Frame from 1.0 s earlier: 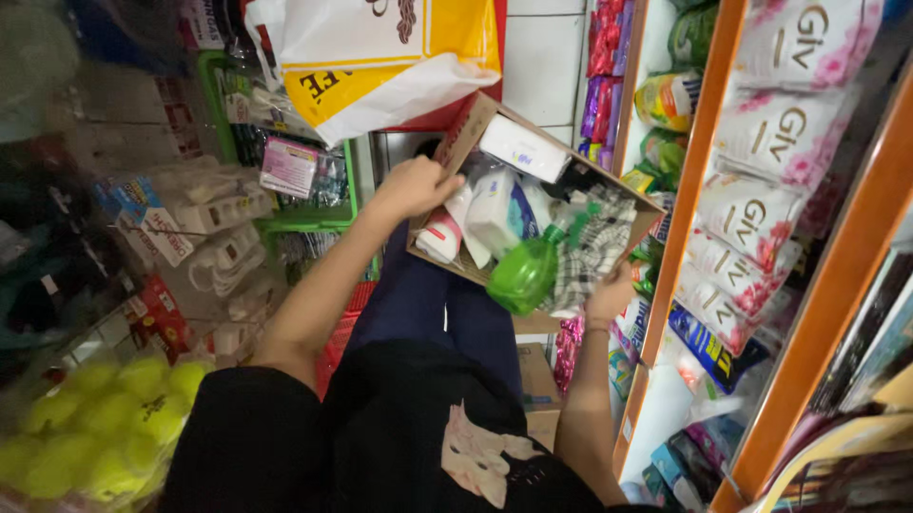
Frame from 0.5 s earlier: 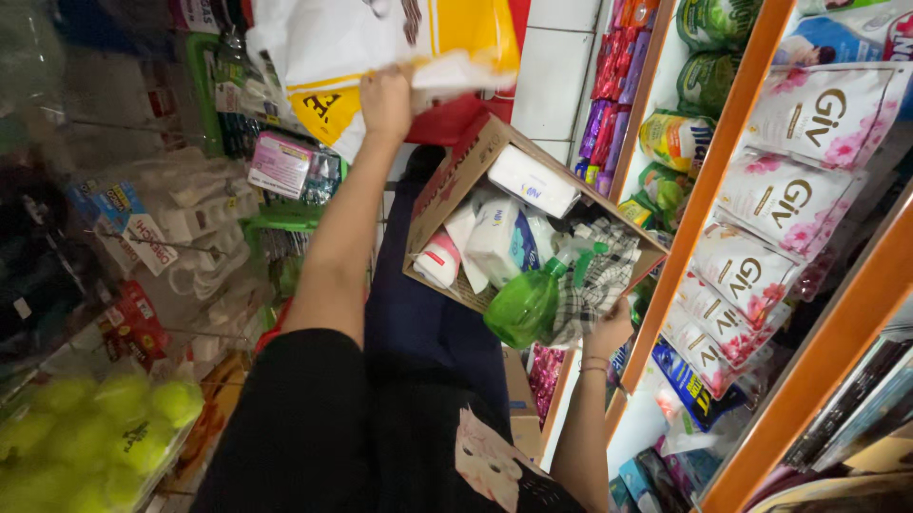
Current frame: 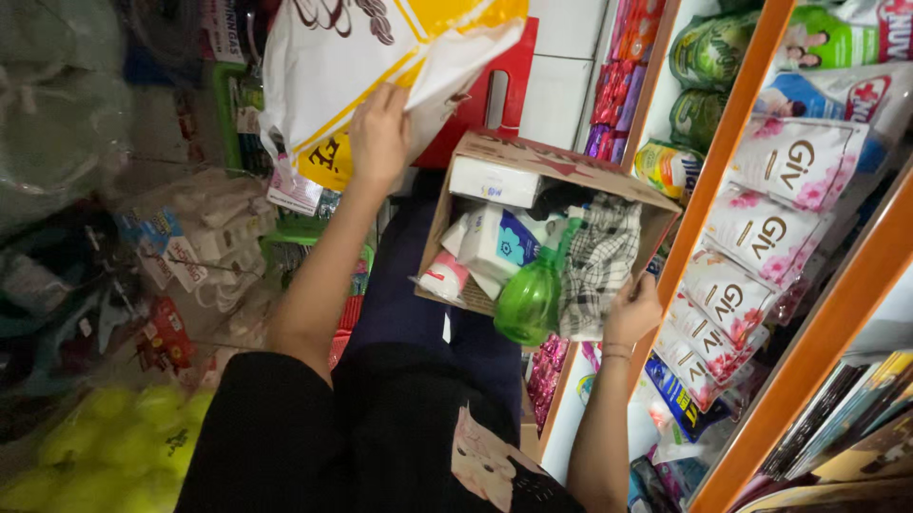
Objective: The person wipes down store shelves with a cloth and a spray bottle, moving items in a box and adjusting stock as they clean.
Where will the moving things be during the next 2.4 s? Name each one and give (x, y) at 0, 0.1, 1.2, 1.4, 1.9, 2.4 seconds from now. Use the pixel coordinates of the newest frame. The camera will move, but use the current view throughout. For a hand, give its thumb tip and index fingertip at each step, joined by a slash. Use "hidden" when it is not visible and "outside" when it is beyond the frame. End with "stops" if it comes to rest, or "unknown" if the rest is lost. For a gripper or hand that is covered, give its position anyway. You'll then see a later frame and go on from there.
cardboard box of cleaning supplies: (542, 238) (541, 227) (530, 133) (526, 128) (513, 128) (524, 75)
white and yellow plastic bag: (371, 64) (370, 64) (277, 87) (272, 113) (270, 92) (270, 92)
left hand: (405, 115)/(406, 92) (406, 117)/(410, 95) (329, 64)/(313, 49) (332, 74)/(306, 49) (431, 183)/(424, 195) (414, 84)/(404, 98)
right hand: (628, 276)/(632, 287) (632, 258)/(637, 270) (646, 91)/(652, 90) (644, 86)/(652, 85) (626, 72)/(631, 61) (646, 61)/(653, 61)

